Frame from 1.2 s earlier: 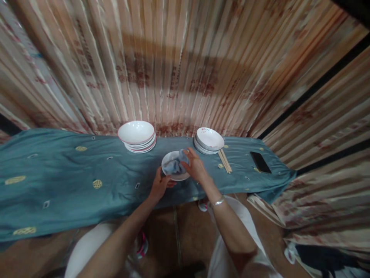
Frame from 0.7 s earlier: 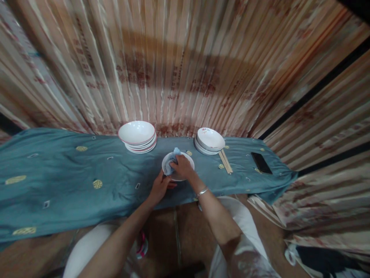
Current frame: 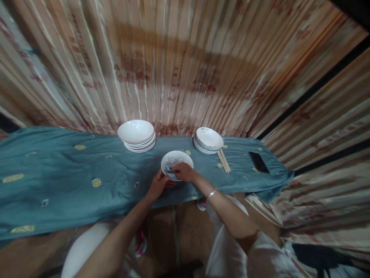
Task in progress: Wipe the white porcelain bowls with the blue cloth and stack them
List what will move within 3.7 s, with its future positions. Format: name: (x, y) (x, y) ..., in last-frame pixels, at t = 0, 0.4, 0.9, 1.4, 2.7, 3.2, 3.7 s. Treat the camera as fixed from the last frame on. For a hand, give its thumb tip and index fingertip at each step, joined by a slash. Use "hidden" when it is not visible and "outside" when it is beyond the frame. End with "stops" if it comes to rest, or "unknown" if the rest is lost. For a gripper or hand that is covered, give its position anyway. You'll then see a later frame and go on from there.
blue cloth: (172, 169) (166, 166) (169, 160) (180, 157) (164, 165) (166, 160) (175, 166)
left hand: (172, 175)/(170, 167) (172, 174)/(169, 167) (172, 174)/(168, 167) (172, 174)/(167, 165) (165, 166)/(164, 163) (169, 169)/(163, 163) (169, 169)/(163, 164)
right hand: (175, 175)/(169, 177) (169, 169)/(164, 162) (172, 156)/(169, 154) (184, 158)/(183, 159) (168, 169)/(161, 161) (170, 166)/(166, 154) (175, 169)/(177, 166)

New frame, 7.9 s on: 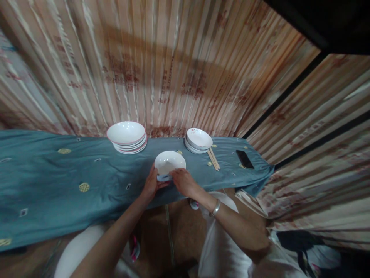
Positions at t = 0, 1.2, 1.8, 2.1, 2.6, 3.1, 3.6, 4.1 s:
blue cloth: (165, 177) hidden (160, 171) (158, 165) (167, 161) (173, 168) (164, 170) (171, 167)

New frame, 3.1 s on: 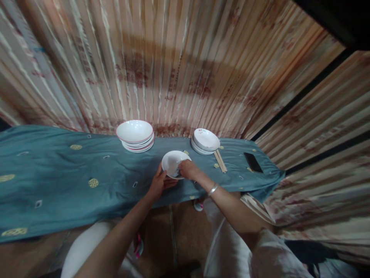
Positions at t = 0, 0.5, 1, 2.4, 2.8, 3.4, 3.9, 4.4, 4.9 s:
blue cloth: (179, 168) (170, 170) (177, 167) (176, 157) (183, 163) (175, 176) (164, 176) (163, 165) (166, 165)
left hand: (168, 170)/(163, 164) (169, 169)/(163, 164) (169, 169)/(162, 163) (169, 169)/(162, 163) (168, 168)/(163, 163) (166, 167)/(164, 162) (160, 164)/(168, 164) (162, 166)/(167, 166) (170, 167)/(163, 163)
right hand: (182, 170)/(180, 170) (171, 169)/(168, 166) (179, 166)/(176, 166) (180, 154)/(178, 155) (189, 163)/(188, 164) (183, 178)/(180, 174) (169, 174)/(163, 171) (167, 164)/(163, 161) (170, 165)/(167, 164)

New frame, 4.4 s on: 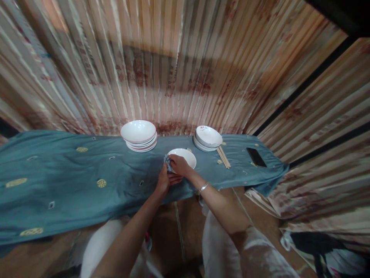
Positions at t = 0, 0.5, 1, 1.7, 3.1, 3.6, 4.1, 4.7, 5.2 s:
white porcelain bowl with red flowers: (182, 161) (180, 161) (181, 162) (181, 161) (181, 159) (184, 157) (187, 155) stops
blue cloth: (168, 163) (171, 163) (185, 168) (174, 166) (202, 165) (182, 153) (188, 151) (187, 160) (187, 158)
left hand: (167, 164)/(171, 164) (174, 165)/(167, 161) (174, 167)/(167, 161) (175, 166)/(167, 161) (185, 170)/(188, 168) unknown
right hand: (172, 162)/(167, 160) (174, 162)/(171, 162) (186, 169)/(186, 170) (175, 167)/(172, 165) (205, 164)/(205, 166) (183, 161)/(182, 149) (189, 158)/(191, 143) (192, 154)/(189, 142) (192, 152)/(193, 141)

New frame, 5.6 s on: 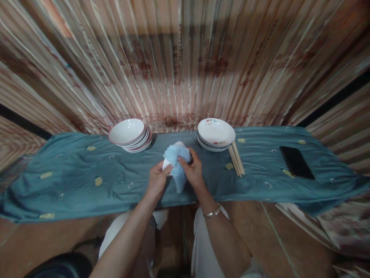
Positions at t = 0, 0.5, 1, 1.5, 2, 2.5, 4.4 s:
white porcelain bowl with red flowers: (175, 158) (176, 157) (175, 158) (170, 160) (167, 162) (167, 165) (164, 163)
blue cloth: (178, 162) (193, 161) (199, 168) (208, 158) (197, 160) (172, 163) (164, 159)
left hand: (177, 165)/(174, 163) (172, 157)/(172, 157) (170, 159)/(172, 159) (164, 159)/(166, 161) (161, 160)/(164, 161) (165, 166)/(165, 166) (156, 157)/(159, 164)
right hand: (179, 157)/(184, 148) (204, 155)/(203, 158) (208, 157)/(208, 146) (211, 149)/(205, 144) (201, 151)/(200, 143) (180, 153)/(178, 142) (161, 153)/(162, 142)

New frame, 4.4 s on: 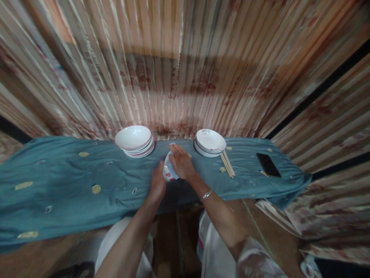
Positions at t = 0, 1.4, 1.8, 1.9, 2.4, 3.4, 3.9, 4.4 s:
white porcelain bowl with red flowers: (173, 165) (191, 155) (185, 167) (184, 170) (185, 174) (179, 166) (171, 160) (164, 157)
blue cloth: (172, 162) hidden (199, 156) (199, 158) (191, 164) (183, 157) (185, 156) (180, 155)
left hand: (167, 160)/(169, 167) (176, 164)/(178, 164) (170, 163)/(176, 166) (170, 163)/(176, 167) (182, 173)/(180, 173) (173, 164)/(172, 167) (157, 160)/(161, 152) (154, 156)/(156, 150)

